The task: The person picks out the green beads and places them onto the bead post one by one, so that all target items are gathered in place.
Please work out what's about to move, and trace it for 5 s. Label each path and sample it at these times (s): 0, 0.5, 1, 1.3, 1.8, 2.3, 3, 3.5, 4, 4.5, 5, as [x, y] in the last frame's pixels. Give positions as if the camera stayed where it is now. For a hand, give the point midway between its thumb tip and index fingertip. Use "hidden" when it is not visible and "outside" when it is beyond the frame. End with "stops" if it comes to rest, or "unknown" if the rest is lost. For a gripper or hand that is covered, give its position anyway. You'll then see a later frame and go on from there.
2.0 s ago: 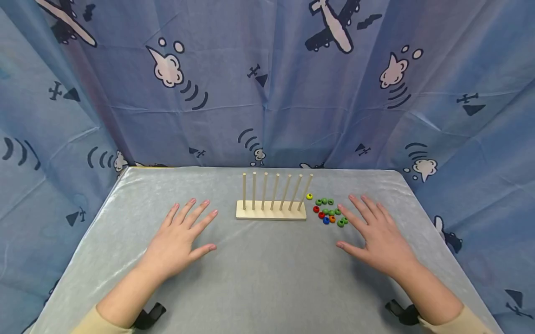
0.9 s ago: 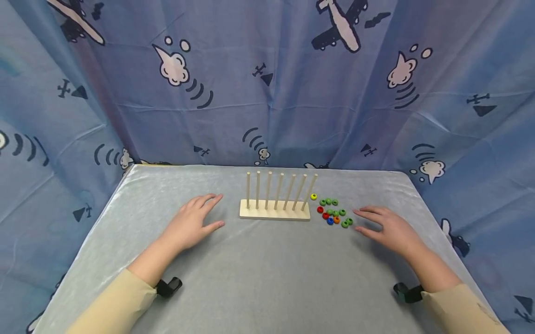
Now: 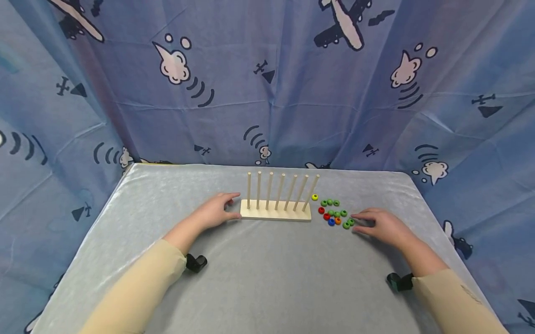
green bead: [351, 222] [351, 222] [351, 222] [355, 218] [355, 209] [340, 190] [323, 175] [318, 175] [317, 177] [315, 182] [310, 194]
right hand: [361, 223] [359, 223] [359, 222] [362, 219] [363, 210] [347, 192] [332, 176] [325, 176] [325, 179] [323, 184] [319, 197]

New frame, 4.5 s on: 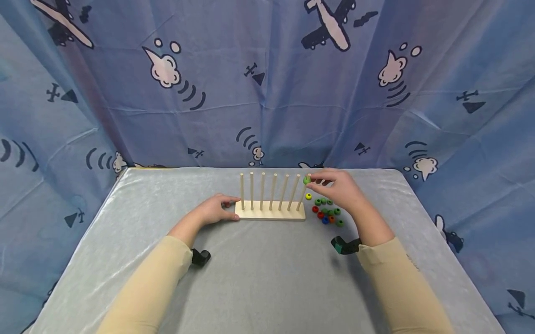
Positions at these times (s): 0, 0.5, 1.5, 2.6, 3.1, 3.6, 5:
green bead: [307, 181] [303, 193] [297, 209] stops
green bead: [337, 212] [337, 212] [337, 212] [337, 212] [337, 212] [336, 211] [334, 196]
right hand: [315, 183] [312, 196] [306, 211] [343, 206] [350, 210] [345, 210] [342, 197]

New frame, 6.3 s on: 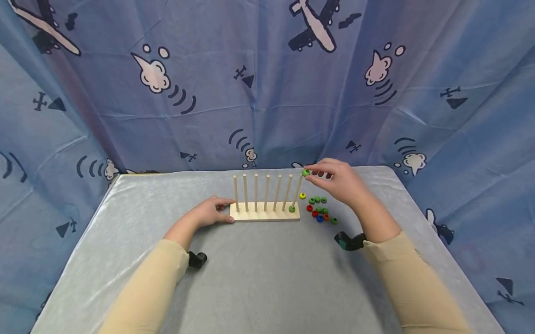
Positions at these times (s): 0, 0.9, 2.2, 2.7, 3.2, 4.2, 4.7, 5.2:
green bead: [306, 173] [300, 176] [295, 194] [292, 202] [292, 207] stops
right hand: [314, 174] [308, 177] [303, 197] [301, 204] [300, 208] [317, 206] [339, 212] [342, 219]

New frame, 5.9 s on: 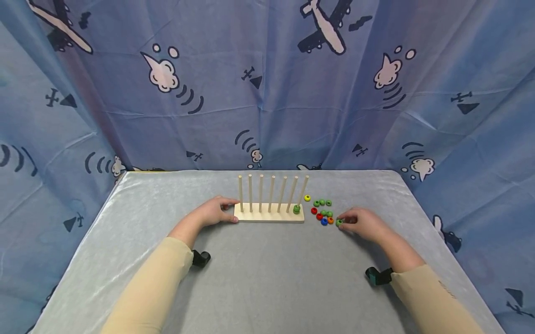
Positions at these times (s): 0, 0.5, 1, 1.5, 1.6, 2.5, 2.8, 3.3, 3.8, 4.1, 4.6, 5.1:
green bead: [339, 222] [340, 215] [333, 201] [320, 185] [318, 182] [308, 175] [307, 177] [305, 183] [301, 193] [299, 198] [297, 205] [297, 206]
right hand: [346, 223] [348, 215] [340, 203] [327, 187] [325, 184] [315, 177] [314, 178] [313, 184] [310, 196] [308, 201] [305, 208] [309, 204]

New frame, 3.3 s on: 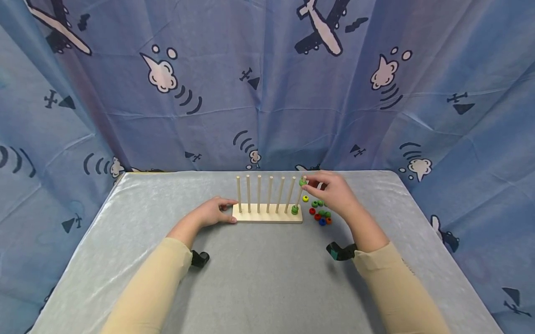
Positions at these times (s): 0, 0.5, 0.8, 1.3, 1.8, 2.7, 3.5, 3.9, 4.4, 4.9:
green bead: [303, 183] [300, 193] [297, 199] [295, 206] stops
green bead: [328, 214] [328, 214] [328, 214] [328, 214] [328, 214] [328, 214] [328, 214] [328, 213] [328, 208] [326, 198]
right hand: [310, 184] [308, 196] [306, 201] [304, 208] [307, 204] [335, 205] [334, 212] [335, 212] [335, 208] [334, 198]

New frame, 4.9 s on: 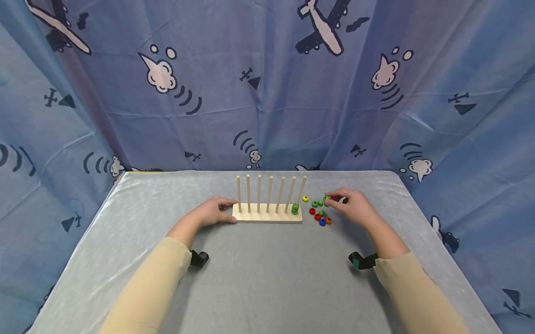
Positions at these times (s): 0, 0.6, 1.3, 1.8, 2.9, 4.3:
green bead: [326, 199] [314, 178] [305, 174] [304, 176] [303, 181] [296, 203]
right hand: [333, 198] [321, 179] [313, 175] [312, 176] [311, 182] [305, 202]

